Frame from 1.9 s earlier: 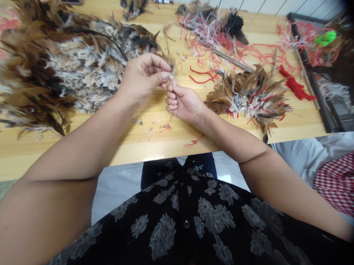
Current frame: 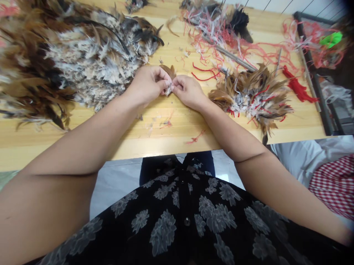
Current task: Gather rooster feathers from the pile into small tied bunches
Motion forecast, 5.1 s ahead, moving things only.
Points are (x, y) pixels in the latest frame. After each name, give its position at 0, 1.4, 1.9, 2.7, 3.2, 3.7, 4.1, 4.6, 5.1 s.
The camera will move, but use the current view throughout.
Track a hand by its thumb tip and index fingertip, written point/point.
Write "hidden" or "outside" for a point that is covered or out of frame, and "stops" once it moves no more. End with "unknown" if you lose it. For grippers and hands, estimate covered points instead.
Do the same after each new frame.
left hand: (172, 87)/(169, 84) (175, 89)/(171, 84) (181, 83)/(169, 77) (179, 78)/(167, 75) (180, 78)/(168, 77) (183, 84)/(170, 80) (180, 84)/(170, 79) (181, 80)/(167, 74) (185, 73)/(166, 71)
right hand: (168, 86)/(169, 91) (171, 86)/(170, 89) (170, 82)/(168, 80) (166, 79)/(171, 82) (172, 83)/(174, 85) (171, 82)/(177, 84) (171, 81)/(176, 86) (166, 82)/(172, 88) (170, 79)/(171, 79)

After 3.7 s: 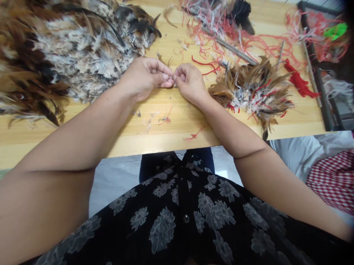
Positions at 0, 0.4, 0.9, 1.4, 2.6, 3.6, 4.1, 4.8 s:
small brown feather bunch tied with string: (169, 69) (169, 68) (171, 68) (170, 74) (175, 76) (184, 71) (177, 77) (181, 76)
left hand: (181, 79)/(168, 74) (178, 79)/(168, 74) (180, 75)/(165, 68) (183, 67)/(164, 65) (181, 73)/(166, 72) (174, 82)/(166, 73) (178, 78)/(171, 78) (176, 82)/(170, 79)
right hand: (170, 77)/(175, 79) (169, 75)/(174, 81) (164, 77)/(171, 83) (168, 74)/(170, 73) (169, 74)/(174, 76) (179, 70)/(187, 65) (171, 75)/(176, 74) (176, 85)/(179, 80)

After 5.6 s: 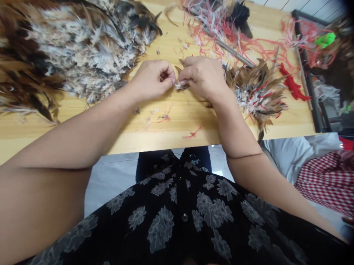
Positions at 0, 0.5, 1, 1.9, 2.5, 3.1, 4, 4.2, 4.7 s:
small brown feather bunch tied with string: (180, 80) (183, 78) (182, 79) (188, 76) (187, 77) (190, 50) (185, 64) (190, 65) (253, 92)
right hand: (183, 80)/(181, 89) (182, 89)/(184, 89) (183, 93)/(182, 98) (185, 92)/(181, 96) (193, 83)/(190, 81) (179, 75)/(182, 76) (171, 83)/(182, 90) (173, 83)/(189, 92) (242, 98)/(247, 108)

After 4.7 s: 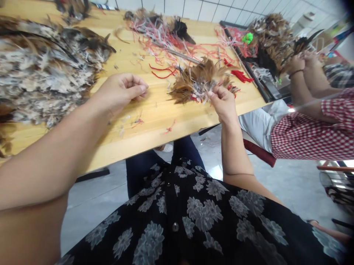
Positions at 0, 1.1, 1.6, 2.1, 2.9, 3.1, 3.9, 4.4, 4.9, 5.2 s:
small brown feather bunch tied with string: (207, 81) hidden (198, 77) (198, 77) hidden hidden hidden hidden hidden hidden
small brown and black feather bunch: hidden hidden hidden hidden hidden hidden hidden (126, 55) (137, 58) (132, 57)
left hand: (144, 90)/(145, 88) (147, 99)/(145, 93) (146, 99)/(146, 93) (141, 85)/(139, 84) (142, 111)/(147, 114) (124, 93)/(128, 94) unknown

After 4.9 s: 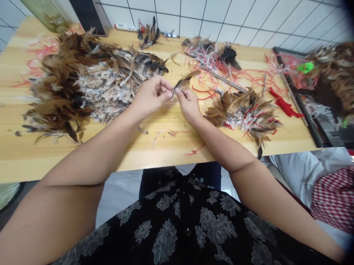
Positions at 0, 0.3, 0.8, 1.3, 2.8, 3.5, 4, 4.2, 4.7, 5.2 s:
small brown and black feather bunch: (184, 81) (179, 79) (185, 79) (184, 84) (168, 76) (164, 79) (168, 76) (167, 75) (167, 82) (166, 82)
left hand: (179, 95)/(167, 89) (170, 94)/(165, 88) (166, 83)/(158, 82) (172, 96)/(169, 92) (180, 98)/(173, 98) (171, 95)/(165, 93) (178, 91)/(165, 91) (176, 92)/(165, 92) (173, 94)/(167, 94) (176, 90)/(168, 92)
right hand: (170, 84)/(172, 97) (169, 85)/(173, 98) (176, 82)/(176, 96) (176, 89)/(176, 96) (172, 86)/(173, 93) (164, 93)/(166, 98) (161, 90)/(171, 99) (159, 93)/(170, 100) (163, 89)/(171, 97) (163, 88)/(171, 96)

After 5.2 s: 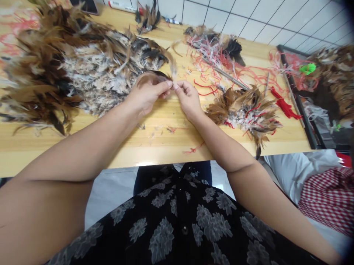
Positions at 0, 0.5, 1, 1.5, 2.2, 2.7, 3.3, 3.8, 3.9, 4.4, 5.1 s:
small brown and black feather bunch: (166, 74) (163, 71) (161, 69) (159, 70) (168, 68) (168, 69) (176, 66) (175, 65) (176, 65) (179, 65) (175, 67)
small tuft of dark and grey feathers: hidden hidden hidden hidden hidden hidden hidden hidden (156, 75) (164, 83) (164, 83)
left hand: (176, 83)/(167, 85) (181, 82)/(164, 81) (178, 79)/(163, 84) (177, 84)/(163, 85) (181, 84)/(166, 86) (178, 87)/(163, 88) (152, 76)/(146, 68) (153, 61)/(145, 61) (158, 74)/(156, 73) (164, 85)/(149, 83) (161, 77)/(148, 77)
right hand: (162, 80)/(170, 90) (158, 82)/(169, 92) (156, 83)/(169, 94) (160, 89)/(165, 93) (165, 90)/(168, 93) (161, 86)/(169, 96) (169, 79)/(172, 89) (170, 79)/(174, 89) (169, 77)/(174, 89) (171, 75)/(174, 88) (169, 78)/(172, 90)

